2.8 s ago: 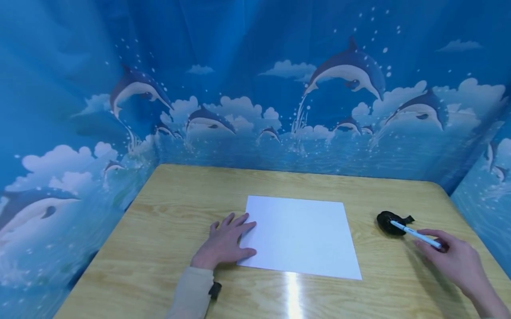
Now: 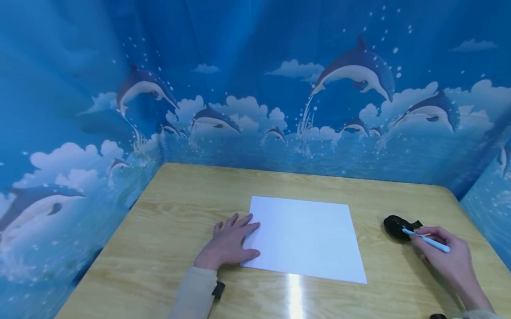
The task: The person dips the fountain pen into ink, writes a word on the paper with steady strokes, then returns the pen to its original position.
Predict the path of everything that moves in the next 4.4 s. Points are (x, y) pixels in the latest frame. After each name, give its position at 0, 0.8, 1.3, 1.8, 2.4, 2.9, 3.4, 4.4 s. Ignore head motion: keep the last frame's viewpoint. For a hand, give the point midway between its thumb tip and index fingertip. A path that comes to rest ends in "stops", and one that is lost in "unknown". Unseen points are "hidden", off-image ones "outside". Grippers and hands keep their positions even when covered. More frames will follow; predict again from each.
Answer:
light blue fountain pen: (426, 240) (423, 238) (426, 240) (428, 236) (389, 226) (366, 222) (343, 219) (306, 216)
right hand: (412, 235) (406, 232) (406, 234) (405, 226) (370, 217) (348, 214) (327, 213) (291, 215)

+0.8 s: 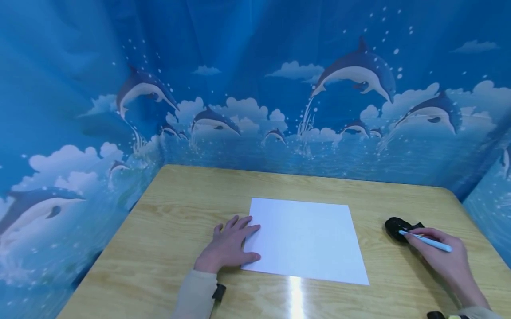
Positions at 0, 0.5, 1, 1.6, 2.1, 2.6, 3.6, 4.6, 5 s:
light blue fountain pen: (426, 240) (429, 243) (430, 239) (391, 228) (367, 224) (344, 221) (306, 218) (287, 217) (285, 218)
right hand: (408, 235) (408, 236) (407, 228) (371, 219) (349, 216) (327, 215) (292, 217) (274, 217) (273, 218)

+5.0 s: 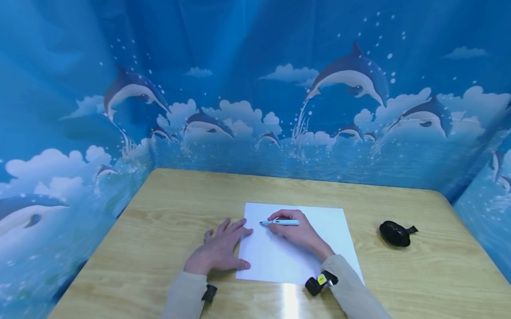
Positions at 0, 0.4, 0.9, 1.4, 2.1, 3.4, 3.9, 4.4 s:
light blue fountain pen: (280, 222) (277, 222) (277, 222) (279, 222) (282, 223) (292, 224) (296, 225) (300, 225)
right hand: (267, 223) (265, 224) (265, 224) (267, 225) (270, 225) (280, 226) (285, 226) (288, 227)

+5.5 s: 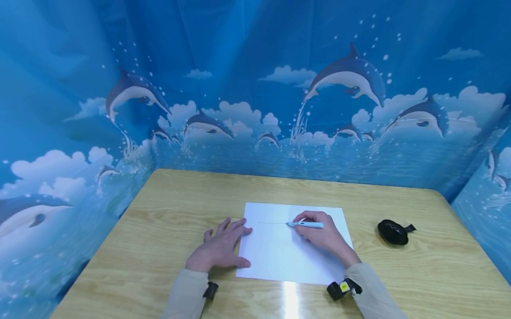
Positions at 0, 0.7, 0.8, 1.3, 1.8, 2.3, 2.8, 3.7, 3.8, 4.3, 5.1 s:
light blue fountain pen: (305, 224) (312, 224) (314, 225) (320, 225) (325, 226) (329, 227) (335, 227) (344, 229) (345, 229) (349, 230) (356, 231)
right hand: (294, 225) (301, 226) (302, 226) (308, 226) (313, 226) (316, 226) (322, 226) (330, 228) (331, 228) (335, 229) (341, 229)

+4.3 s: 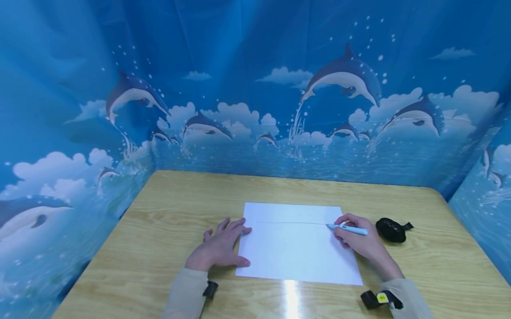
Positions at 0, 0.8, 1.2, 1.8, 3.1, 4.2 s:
light blue fountain pen: (347, 229) (354, 230) (338, 221) (312, 207) (312, 211) (312, 216)
right hand: (334, 228) (339, 227) (325, 218) (301, 207) (301, 212) (301, 218)

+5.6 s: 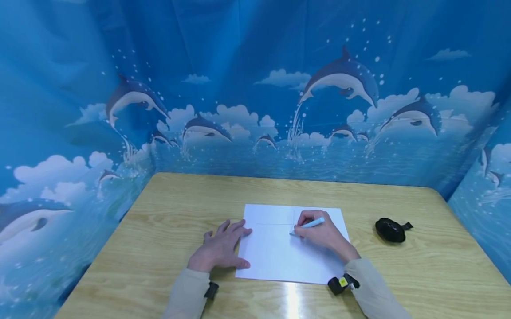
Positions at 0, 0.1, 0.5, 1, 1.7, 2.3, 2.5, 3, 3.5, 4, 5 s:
light blue fountain pen: (307, 226) (307, 227) (306, 229) (302, 234) (293, 242) (301, 234) (313, 225) (313, 226) (313, 226) (315, 228) (324, 236)
right hand: (296, 230) (296, 231) (294, 234) (289, 240) (279, 249) (285, 237) (297, 225) (300, 222) (300, 223) (303, 227) (310, 236)

